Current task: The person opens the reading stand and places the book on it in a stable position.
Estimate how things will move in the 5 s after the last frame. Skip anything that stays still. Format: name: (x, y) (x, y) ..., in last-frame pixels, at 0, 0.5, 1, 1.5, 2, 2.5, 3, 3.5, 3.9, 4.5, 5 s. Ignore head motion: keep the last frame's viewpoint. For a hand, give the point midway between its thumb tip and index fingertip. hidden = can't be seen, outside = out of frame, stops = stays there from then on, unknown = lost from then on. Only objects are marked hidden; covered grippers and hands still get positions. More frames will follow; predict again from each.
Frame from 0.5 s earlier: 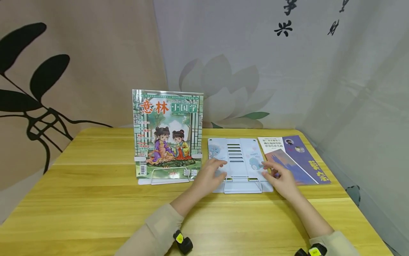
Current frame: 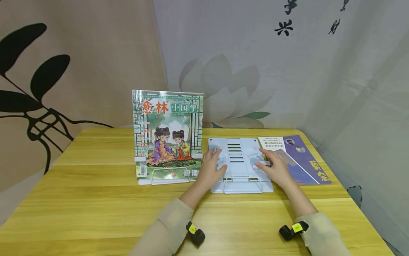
light blue reading stand: (238, 164) (238, 164) (238, 163) (240, 158) (243, 156) (245, 158) (247, 161) (249, 161) (250, 158) (255, 158) (260, 158)
left hand: (220, 157) (218, 157) (217, 157) (219, 154) (218, 150) (216, 146) (222, 155) (233, 163) (237, 160) (253, 165) (237, 166)
right hand: (253, 156) (252, 155) (253, 156) (256, 151) (260, 147) (261, 145) (259, 142) (260, 133) (254, 126) (256, 125) (260, 126)

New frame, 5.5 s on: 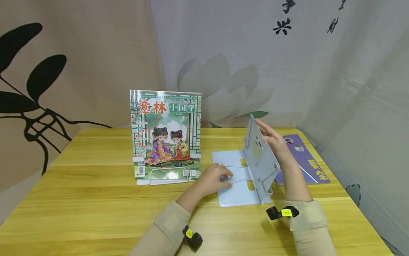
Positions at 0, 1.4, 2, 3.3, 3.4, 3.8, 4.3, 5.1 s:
light blue reading stand: (257, 159) (254, 161) (247, 166) (246, 167) (246, 167) (245, 168) (245, 172) (244, 180)
left hand: (229, 181) (225, 182) (225, 182) (242, 173) (247, 173) (240, 168) (228, 166) (221, 163)
right hand: (255, 129) (247, 131) (227, 137) (224, 127) (223, 127) (228, 126) (238, 131) (252, 143)

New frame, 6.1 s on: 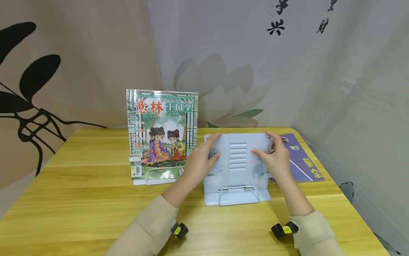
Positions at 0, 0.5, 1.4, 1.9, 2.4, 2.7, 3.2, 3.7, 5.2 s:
light blue reading stand: (237, 168) (234, 155) (232, 147) stops
left hand: (217, 144) (214, 131) (213, 125) (232, 148) (257, 173) (265, 176) (271, 176) (273, 176) (274, 179)
right hand: (255, 140) (250, 130) (248, 123) (259, 129) (284, 144) (299, 153) (307, 162) (305, 165) (311, 161)

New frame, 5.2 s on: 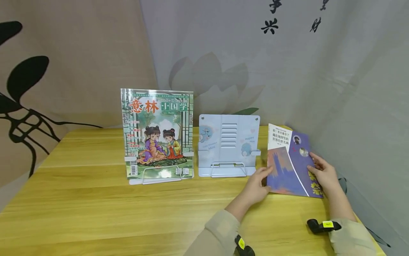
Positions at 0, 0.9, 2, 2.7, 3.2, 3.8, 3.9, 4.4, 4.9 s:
purple and white book: (291, 161) (293, 148) (256, 122) (239, 115) (234, 117) (231, 123) (231, 124) (230, 132) (228, 139)
left hand: (268, 176) (265, 160) (223, 136) (206, 129) (202, 128) (201, 129) (201, 129) (202, 131) (203, 134)
right hand: (304, 158) (311, 144) (277, 123) (262, 116) (257, 117) (252, 121) (251, 122) (248, 127) (247, 130)

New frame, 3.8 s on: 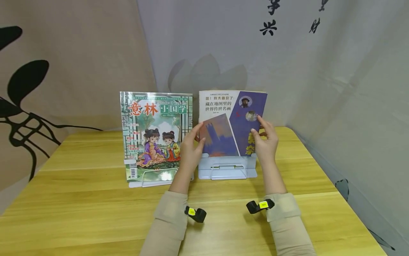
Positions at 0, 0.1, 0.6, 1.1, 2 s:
purple and white book: (231, 124) (230, 126) (229, 133) (228, 141) (227, 141)
right hand: (251, 123) (251, 124) (248, 128) (247, 132) (254, 131)

